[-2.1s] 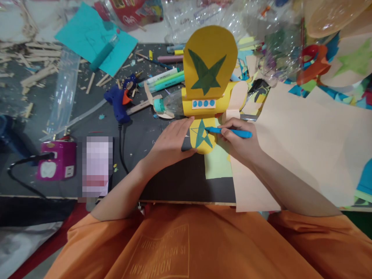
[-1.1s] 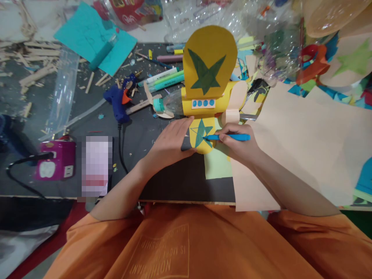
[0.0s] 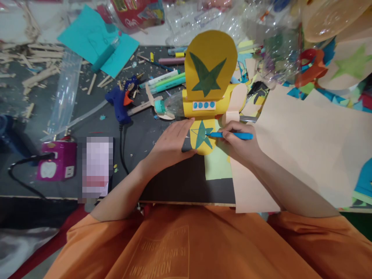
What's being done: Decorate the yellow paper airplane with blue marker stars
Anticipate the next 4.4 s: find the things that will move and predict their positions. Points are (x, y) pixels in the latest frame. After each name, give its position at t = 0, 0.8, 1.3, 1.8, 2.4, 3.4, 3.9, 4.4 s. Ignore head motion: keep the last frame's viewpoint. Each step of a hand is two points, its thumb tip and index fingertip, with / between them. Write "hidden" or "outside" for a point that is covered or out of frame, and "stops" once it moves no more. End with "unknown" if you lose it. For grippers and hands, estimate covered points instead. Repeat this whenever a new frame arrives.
blue marker: (231, 136) (230, 139) (231, 130) (217, 134) stops
right hand: (223, 134)/(224, 140) (221, 137)/(224, 144) (222, 125)/(222, 130) (203, 135)/(205, 134) (202, 137)/(203, 136) (204, 135)/(206, 136) stops

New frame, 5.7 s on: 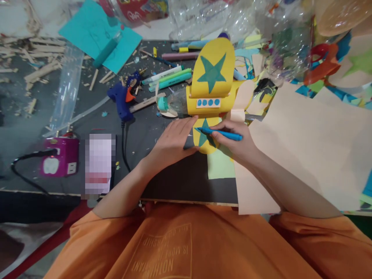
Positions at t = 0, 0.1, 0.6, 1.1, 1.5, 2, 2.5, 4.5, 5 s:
yellow paper airplane: (212, 98) (211, 98) (212, 98) (211, 98) (212, 98) (211, 97) (211, 98) (202, 91) (201, 101)
blue marker: (221, 134) (222, 134) (224, 132) (229, 132) (225, 132) (228, 131) (227, 131) (256, 85) (251, 105)
left hand: (199, 147)/(197, 119) (199, 147)/(197, 119) (199, 146)/(197, 119) (198, 146)/(197, 119) (199, 145)/(198, 118) (198, 146)/(198, 119) (199, 146)/(198, 119) (179, 119)/(184, 107) (205, 150)/(206, 133)
right hand: (208, 134)/(211, 136) (208, 134)/(212, 136) (211, 130)/(215, 134) (213, 129)/(219, 135) (213, 131)/(217, 135) (215, 131)/(218, 134) (214, 130)/(218, 134) (231, 113)/(241, 92) unknown

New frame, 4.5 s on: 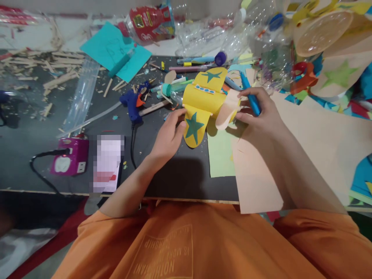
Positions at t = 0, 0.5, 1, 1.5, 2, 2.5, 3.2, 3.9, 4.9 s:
yellow paper airplane: (205, 98) (203, 106) (205, 102) (215, 108) (213, 102) (220, 108) (225, 119) (224, 130) (223, 113)
blue marker: (250, 93) (247, 109) (243, 129) (223, 145) (300, 125) (295, 97) (262, 98) (219, 108) hidden
left hand: (185, 121)/(188, 112) (208, 149)/(208, 134) (202, 141)/(196, 117) (206, 143)/(191, 117) (195, 129)/(181, 106) (199, 131)/(189, 106) (198, 138)/(196, 113) (197, 139)/(199, 114) (198, 135)/(192, 111)

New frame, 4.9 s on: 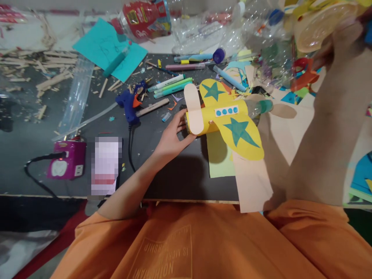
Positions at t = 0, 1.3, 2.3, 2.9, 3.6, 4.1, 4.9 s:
yellow paper airplane: (222, 113) (216, 115) (215, 103) stops
blue marker: hidden (232, 110) (219, 124) (228, 119) (228, 122) (223, 134) (221, 122)
left hand: (197, 136)/(190, 111) (195, 136)/(182, 113) (196, 135)/(187, 114) stops

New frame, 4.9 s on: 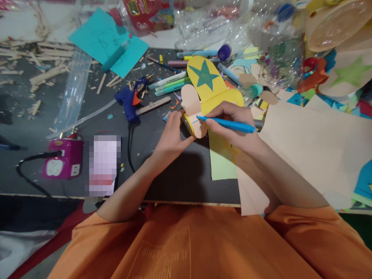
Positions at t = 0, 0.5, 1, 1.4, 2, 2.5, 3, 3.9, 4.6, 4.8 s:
blue marker: (227, 124) (229, 129) (227, 131) (241, 118) (233, 120) (238, 118) (224, 123) (233, 122) (230, 124) (228, 126)
right hand: (203, 122)/(207, 126) (203, 131)/(211, 135) (203, 133)/(211, 138) (207, 122)/(219, 127) (203, 121)/(215, 126) (210, 124)/(221, 128) (200, 126)/(203, 128) (210, 129)/(222, 132) (204, 130)/(211, 133) (205, 129)/(212, 133)

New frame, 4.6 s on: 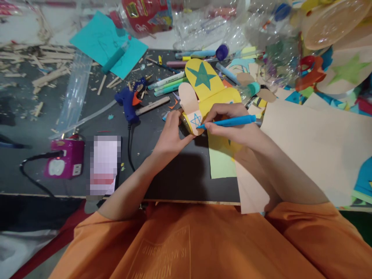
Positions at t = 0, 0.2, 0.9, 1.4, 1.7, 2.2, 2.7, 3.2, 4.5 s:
blue marker: (228, 122) (226, 124) (227, 116) (228, 116) (232, 114) stops
right hand: (202, 128)/(209, 131) (203, 128)/(210, 131) (200, 117)/(207, 121) (201, 117)/(208, 121) (203, 115)/(214, 119) (203, 116)/(213, 122) (207, 116)/(213, 120) (206, 117)/(213, 123) (204, 115)/(214, 120)

